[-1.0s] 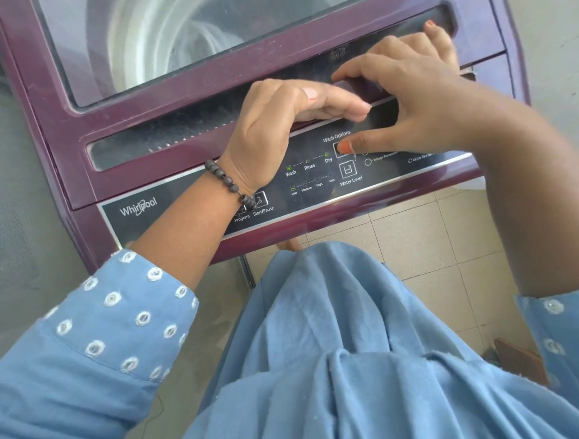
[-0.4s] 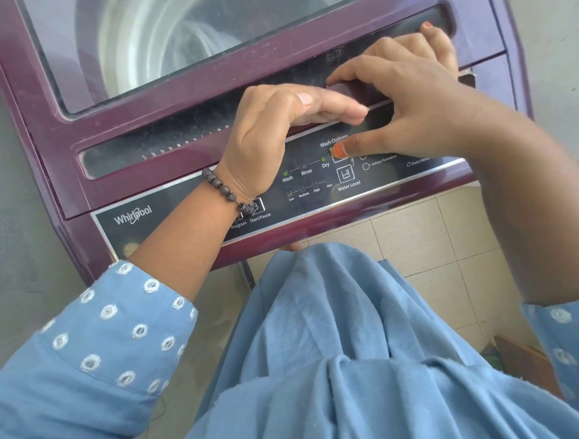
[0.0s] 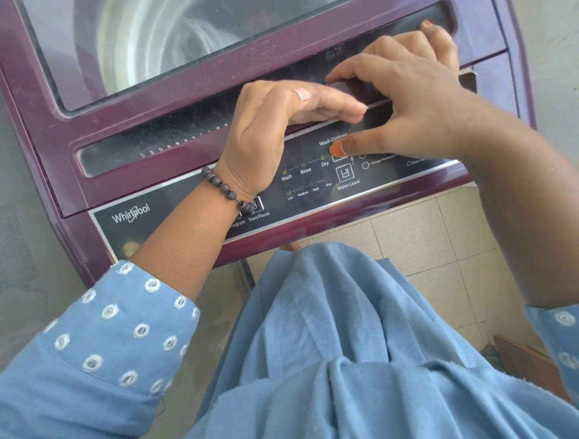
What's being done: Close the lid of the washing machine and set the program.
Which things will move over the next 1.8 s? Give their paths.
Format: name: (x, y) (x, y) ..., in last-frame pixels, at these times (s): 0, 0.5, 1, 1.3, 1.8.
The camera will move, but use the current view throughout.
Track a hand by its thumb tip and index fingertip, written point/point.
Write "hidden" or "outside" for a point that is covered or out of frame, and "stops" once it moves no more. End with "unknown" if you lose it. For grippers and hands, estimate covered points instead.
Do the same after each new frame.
left hand: (296, 99)/(355, 98) (295, 97)/(354, 104) (292, 85)/(358, 90) (291, 84)/(356, 94) (298, 81)/(358, 90)
right hand: (332, 142)/(327, 82) (323, 144)/(325, 84) (325, 104)/(325, 81) (323, 133)/(326, 82) (322, 150)/(326, 78)

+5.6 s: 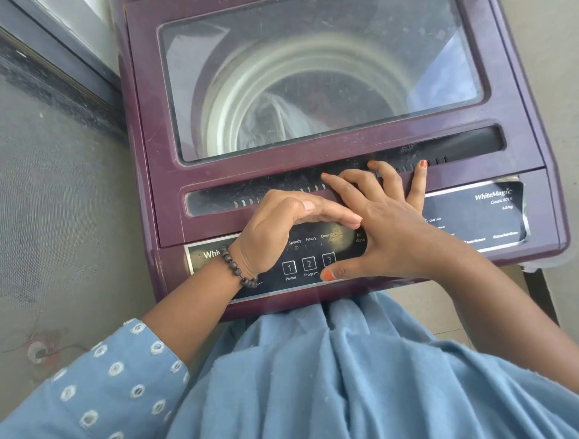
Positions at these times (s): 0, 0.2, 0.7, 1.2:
left hand: (315, 222)/(325, 209) (322, 226)/(333, 213) (316, 206)/(357, 215) (322, 212)/(360, 205)
right hand: (324, 276)/(321, 171) (324, 272)/(321, 171) (320, 253)/(324, 174) (326, 221)/(340, 185)

